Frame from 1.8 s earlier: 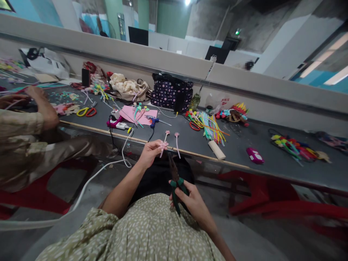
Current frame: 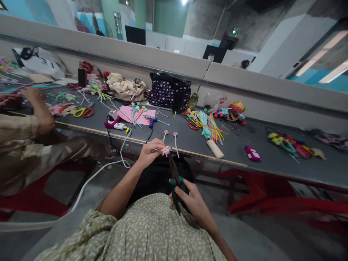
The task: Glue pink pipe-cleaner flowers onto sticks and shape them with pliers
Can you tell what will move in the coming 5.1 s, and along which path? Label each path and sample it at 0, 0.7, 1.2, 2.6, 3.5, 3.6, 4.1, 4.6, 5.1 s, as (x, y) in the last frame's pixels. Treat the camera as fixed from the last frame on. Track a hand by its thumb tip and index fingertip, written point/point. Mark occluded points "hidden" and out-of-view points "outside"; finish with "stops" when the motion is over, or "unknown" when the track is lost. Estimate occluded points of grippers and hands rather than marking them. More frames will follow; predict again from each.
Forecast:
left hand: (165, 151)/(167, 150) (163, 144)/(164, 145) (166, 145)/(166, 145) (164, 151)/(166, 150) (165, 152)/(165, 151) (165, 152)/(166, 151) (164, 151)/(166, 151) (164, 149)/(165, 151) (167, 152)/(167, 153)

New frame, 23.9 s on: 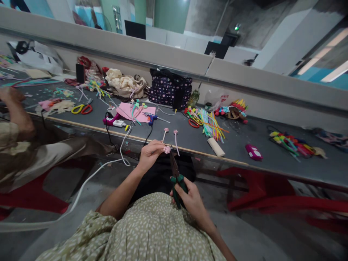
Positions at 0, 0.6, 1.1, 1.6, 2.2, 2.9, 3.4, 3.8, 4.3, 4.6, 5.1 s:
green-handled pliers: (177, 178) (177, 179) (178, 176) (180, 151) (163, 116) (161, 111) (180, 121) (192, 136) stops
pink flower with lilac stem: (166, 149) (161, 150) (158, 148) (154, 145) (148, 139) (144, 126) (150, 126) (154, 130) (157, 138) (159, 142) (176, 147)
left hand: (164, 150)/(168, 151) (161, 144)/(164, 146) (158, 139)/(158, 136) (155, 137)/(154, 132) (147, 129)/(147, 129) (145, 119)/(144, 122) (152, 121)/(150, 122) (156, 124)/(153, 124) (159, 131)/(155, 130) (161, 138)/(159, 139) (163, 142)/(161, 143)
right hand: (174, 183)/(173, 183) (176, 184)/(170, 179) (177, 182)/(171, 176) (177, 157)/(176, 154) (166, 120)/(165, 120) (162, 112)/(161, 113) (182, 123)/(181, 119) (192, 138)/(195, 134) (166, 131)/(164, 133) (159, 134)/(160, 136) (177, 137)/(178, 140)

